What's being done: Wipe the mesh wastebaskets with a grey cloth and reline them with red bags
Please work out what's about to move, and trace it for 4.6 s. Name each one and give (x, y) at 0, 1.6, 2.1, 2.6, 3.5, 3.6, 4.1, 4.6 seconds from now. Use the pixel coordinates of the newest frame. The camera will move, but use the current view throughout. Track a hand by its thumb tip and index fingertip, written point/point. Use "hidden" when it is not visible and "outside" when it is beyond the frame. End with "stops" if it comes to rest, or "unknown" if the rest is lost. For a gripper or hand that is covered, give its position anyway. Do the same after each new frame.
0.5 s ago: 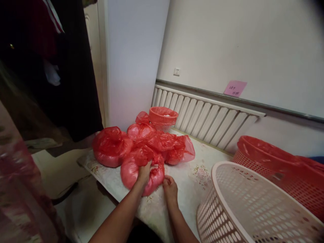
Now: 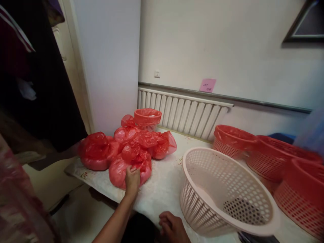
pale pink mesh wastebasket: (225, 196) (214, 184) (217, 189) (220, 190) (218, 191) (217, 192) (220, 188) (219, 189)
grey cloth: (248, 226) hidden outside outside outside outside outside outside

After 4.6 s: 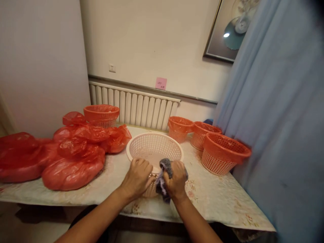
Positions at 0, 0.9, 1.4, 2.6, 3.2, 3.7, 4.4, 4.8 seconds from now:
pale pink mesh wastebasket: (154, 162) (157, 160) (158, 158) (174, 170) (173, 173) (176, 169) (171, 174) (168, 176)
grey cloth: (167, 175) (167, 179) (169, 175) (194, 171) (194, 168) (174, 175) (172, 174) (193, 165)
left hand: (152, 174)/(149, 174) (151, 170)/(148, 173) (157, 172)/(156, 174) (178, 189)/(179, 185) (172, 193)/(173, 188) (175, 192)/(174, 194) unknown
right hand: (167, 169)/(166, 172) (165, 171)/(167, 174) (169, 170)/(170, 173) (193, 177)/(190, 175) (190, 171)/(187, 167) (174, 185)/(173, 183) (176, 183)/(172, 178) (195, 171)/(191, 162)

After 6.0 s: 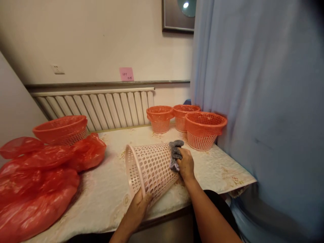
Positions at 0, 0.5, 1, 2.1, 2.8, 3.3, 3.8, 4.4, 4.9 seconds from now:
pale pink mesh wastebasket: (152, 171) (155, 165) (156, 169) (157, 169) (157, 168) (158, 168) (158, 168) (156, 163) (158, 170)
grey cloth: (176, 153) (148, 176) (152, 174) (149, 174) (184, 156) (147, 176) (151, 172) (156, 172) (149, 169)
left hand: (151, 189)/(155, 182) (155, 195)/(159, 189) (159, 205)/(159, 197) (158, 202)/(159, 193) (155, 196)/(159, 184) unknown
right hand: (180, 159)/(175, 148) (152, 188)/(141, 180) (156, 181)/(148, 177) (152, 180)/(143, 170) (185, 156)/(182, 148) (148, 186)/(140, 176) (156, 177)/(147, 170) (161, 181)/(154, 168) (154, 178)/(146, 175)

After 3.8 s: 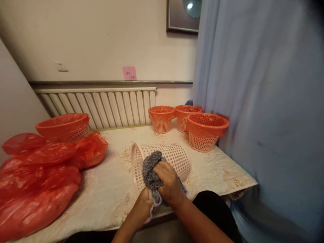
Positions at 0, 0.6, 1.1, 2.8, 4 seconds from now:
left hand: (159, 194)/(162, 184) (155, 186)/(160, 177) (161, 209)/(166, 202) (158, 193)/(160, 186) (161, 205)/(164, 199)
right hand: (159, 176)/(150, 169) (163, 180)/(156, 167) (156, 177)/(149, 174) (155, 181)/(146, 173) (156, 184)/(146, 177)

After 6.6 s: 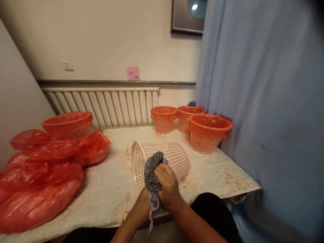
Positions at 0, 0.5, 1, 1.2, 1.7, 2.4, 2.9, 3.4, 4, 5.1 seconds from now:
pale pink mesh wastebasket: (160, 166) (158, 166) (160, 167) (161, 167) (158, 169) (160, 170) (161, 163) (162, 159) (159, 165) (158, 161)
grey cloth: (153, 172) (181, 162) (152, 172) (152, 173) (185, 163) (149, 165) (149, 159) (150, 160) (167, 154) (150, 164)
left hand: (162, 195)/(165, 187) (157, 194)/(163, 180) unknown
right hand: (158, 182)/(149, 174) (182, 164)/(179, 154) (157, 181)/(148, 174) (157, 183)/(148, 178) (186, 159)/(182, 151) (156, 171)/(145, 162) (156, 168)/(144, 158) (160, 169)/(149, 164) (172, 162)/(164, 155) (159, 173)/(149, 166)

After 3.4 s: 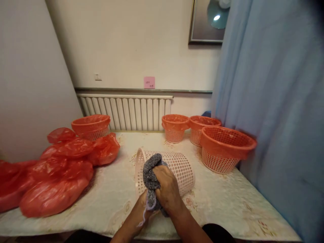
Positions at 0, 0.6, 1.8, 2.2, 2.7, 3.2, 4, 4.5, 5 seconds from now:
pale pink mesh wastebasket: (165, 173) (162, 179) (161, 175) (158, 181) (158, 177) (154, 179) (155, 186) stops
grey cloth: (152, 173) (171, 168) (151, 178) (180, 169) (146, 184) (180, 169) (167, 168) (169, 173) (166, 169)
left hand: (163, 199)/(164, 187) (159, 210)/(165, 200) (158, 208)/(162, 197) (154, 212)/(159, 197) (154, 207)/(158, 203) (154, 206)/(157, 192) (155, 222)/(162, 210) (152, 194)/(155, 181) (156, 217)/(163, 209)
right hand: (161, 185)/(150, 178) (175, 180)/(168, 170) (159, 190)/(150, 180) (185, 173)/(178, 164) (153, 199)/(143, 187) (185, 174)/(179, 168) (174, 176)/(166, 170) (174, 184)/(167, 177) (173, 176)/(166, 171)

